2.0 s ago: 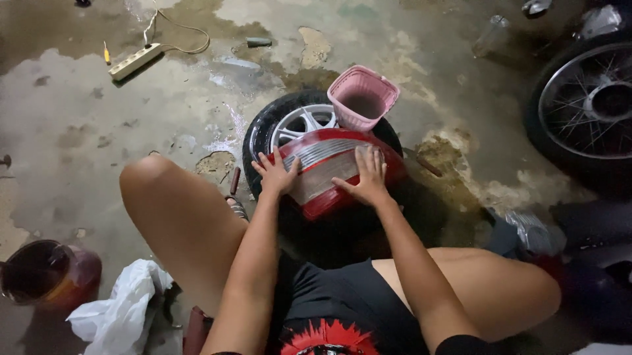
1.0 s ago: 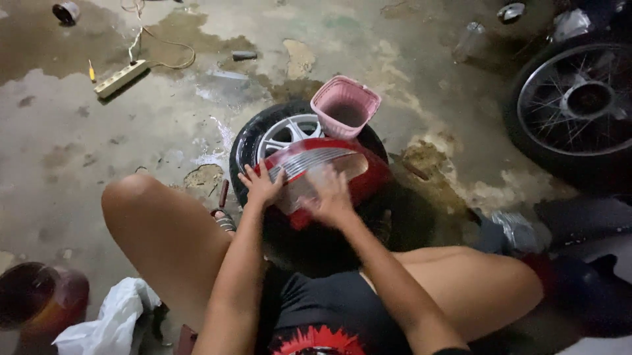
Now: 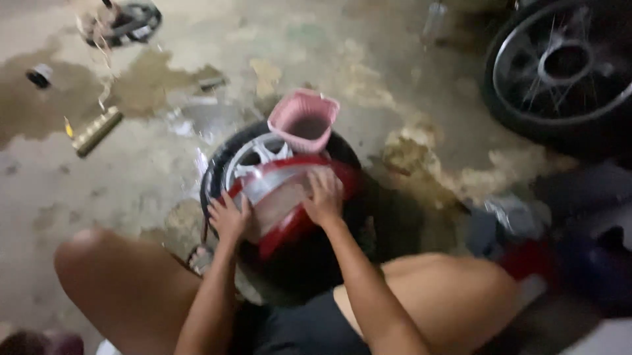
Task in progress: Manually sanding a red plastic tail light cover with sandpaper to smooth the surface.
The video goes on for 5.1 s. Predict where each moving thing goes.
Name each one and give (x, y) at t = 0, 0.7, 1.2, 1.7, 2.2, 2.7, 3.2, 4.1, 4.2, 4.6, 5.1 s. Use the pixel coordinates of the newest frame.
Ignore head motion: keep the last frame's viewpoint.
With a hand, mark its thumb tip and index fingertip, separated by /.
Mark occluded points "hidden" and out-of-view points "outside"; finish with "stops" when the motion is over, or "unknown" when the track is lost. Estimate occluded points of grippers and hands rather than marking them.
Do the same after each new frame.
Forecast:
red and clear tail light cover: (288, 199) (298, 187) (300, 183) (294, 195) (296, 196) (285, 200) (274, 198) (284, 200) (292, 199) (276, 200) (282, 200)
small piece of sandpaper: (320, 179) (278, 207) (267, 208) (298, 192) (349, 173) (284, 199) (334, 167) (317, 170) (270, 177) (322, 169) (307, 201)
left hand: (247, 198)/(225, 191) (259, 190)/(240, 185) (250, 172)/(242, 173) (246, 184)/(235, 183) (247, 188)/(240, 183) (256, 190)/(236, 189) (266, 198)/(234, 187) (275, 222)/(246, 186) (278, 224)/(248, 187) (278, 226)/(236, 189) (272, 218)/(235, 188)
right hand: (304, 197)/(306, 175) (268, 236)/(266, 208) (260, 245)/(256, 213) (285, 217)/(287, 193) (333, 177)/(338, 165) (284, 219)/(276, 199) (327, 174)/(331, 161) (296, 180)/(304, 164) (255, 198)/(263, 173) (305, 174)/(315, 161) (284, 226)/(298, 199)

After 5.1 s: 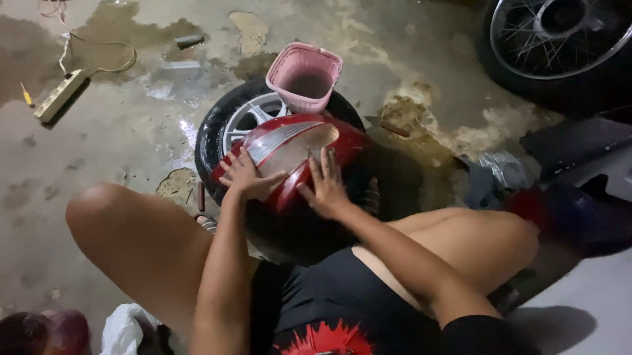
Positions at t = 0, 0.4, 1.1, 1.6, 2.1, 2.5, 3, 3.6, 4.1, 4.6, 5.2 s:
small piece of sandpaper: (322, 158) (346, 141) (351, 130) (319, 155) (333, 148) (302, 157) (348, 140) (315, 146) (310, 151) (331, 142) (275, 187)
left hand: (285, 177)/(242, 147) (278, 165)/(239, 142) (280, 155)/(246, 136) (279, 156)/(246, 137) (278, 156)/(244, 137) (277, 156)/(243, 138) (277, 158)/(244, 140) stops
right hand: (299, 185)/(313, 157) (324, 160)/(331, 142) (332, 132)/(344, 121) (288, 168)/(311, 147) (297, 166)/(323, 141) (271, 189)/(293, 153) (318, 150)/(340, 129) (291, 182)/(297, 149) (289, 188)/(295, 150) (309, 168)/(315, 146) (279, 198)/(275, 192)

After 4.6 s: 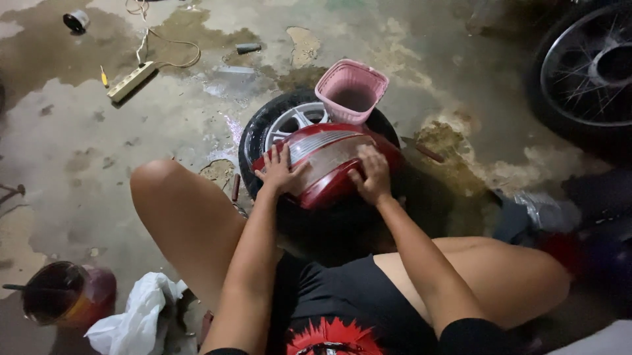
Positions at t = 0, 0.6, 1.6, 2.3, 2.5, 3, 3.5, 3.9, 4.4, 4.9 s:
small piece of sandpaper: (367, 153) (309, 188) (364, 156) (343, 162) (301, 204) (373, 155) (357, 156) (340, 172) (335, 185) (329, 183)
right hand: (343, 176)/(351, 155) (311, 199)/(309, 192) (353, 163)/(358, 152) (336, 189)/(337, 168) (305, 227)/(302, 214) (348, 182)/(362, 157) (332, 186)/(343, 156) (312, 210)/(332, 173) (306, 222)/(319, 176) (306, 225)/(316, 178)

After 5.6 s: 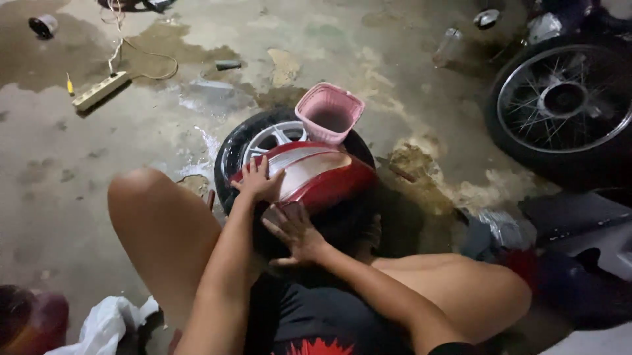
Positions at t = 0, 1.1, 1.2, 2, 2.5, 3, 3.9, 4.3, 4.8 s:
red and clear tail light cover: (306, 176) (306, 178) (306, 177) (306, 175) (308, 177) (309, 179) (307, 182) (312, 188) (311, 182)
small piece of sandpaper: (284, 211) (340, 180) (301, 198) (353, 163) (306, 178) (296, 185) (328, 160) (321, 169) (355, 159)
left hand: (284, 169)/(266, 159) (280, 171)/(262, 160) (279, 171)/(260, 160) (282, 172)/(262, 156) (285, 173)/(262, 156) (279, 172)/(254, 159) (280, 173)/(255, 160) (277, 173)/(256, 169) (272, 164)/(261, 163)
right hand: (275, 264)/(266, 218) (306, 208)/(324, 179) (281, 245)/(288, 201) (332, 175)/(342, 157) (299, 204)/(297, 181) (287, 213)/(286, 186) (317, 174)/(318, 153) (309, 185)/(307, 169) (336, 161)/(348, 150)

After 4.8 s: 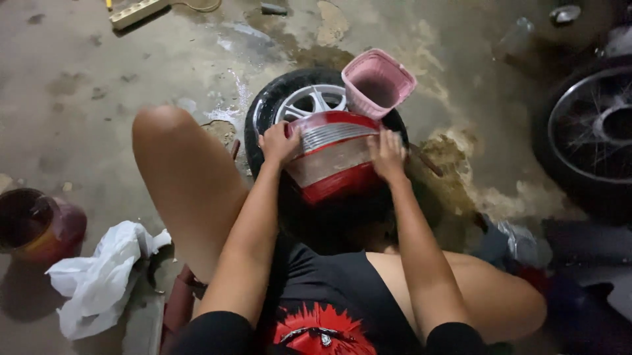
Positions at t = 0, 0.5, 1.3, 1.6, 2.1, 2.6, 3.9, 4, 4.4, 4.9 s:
small piece of sandpaper: (386, 141) (279, 151) (400, 148) (392, 138) (283, 138) (381, 127) (301, 155) (316, 145) (403, 146) (346, 130)
left hand: (300, 128)/(288, 123) (242, 114)/(249, 115) (290, 133)/(273, 128) (265, 117)/(274, 131) (248, 109)/(255, 117) (257, 114)/(269, 120) (259, 113)/(271, 123) (261, 113)/(273, 124) (264, 114)/(273, 125) (293, 131)/(272, 126)
right hand: (367, 138)/(380, 129) (275, 168)/(270, 154) (397, 144)/(401, 144) (381, 137)/(389, 126) (274, 160)/(270, 143) (366, 123)/(378, 122) (284, 189)/(284, 158) (297, 169)/(303, 144) (394, 143)/(398, 135) (333, 142)/(340, 127)

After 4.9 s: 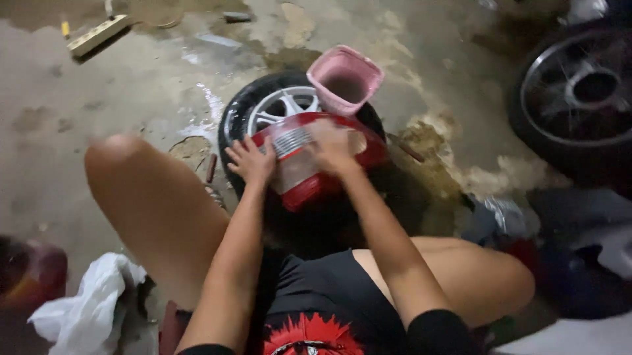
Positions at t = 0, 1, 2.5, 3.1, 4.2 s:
small piece of sandpaper: (322, 131) (338, 149) (329, 179) (328, 178) (287, 199)
left hand: (269, 138)/(247, 136) (271, 142)/(250, 138) (265, 134)/(258, 136) (265, 135)/(256, 137) (258, 132)/(258, 136)
right hand: (311, 145)/(316, 128) (318, 172)/(324, 147) (322, 212)/(318, 180) (328, 194)/(320, 185) (288, 212)/(288, 209)

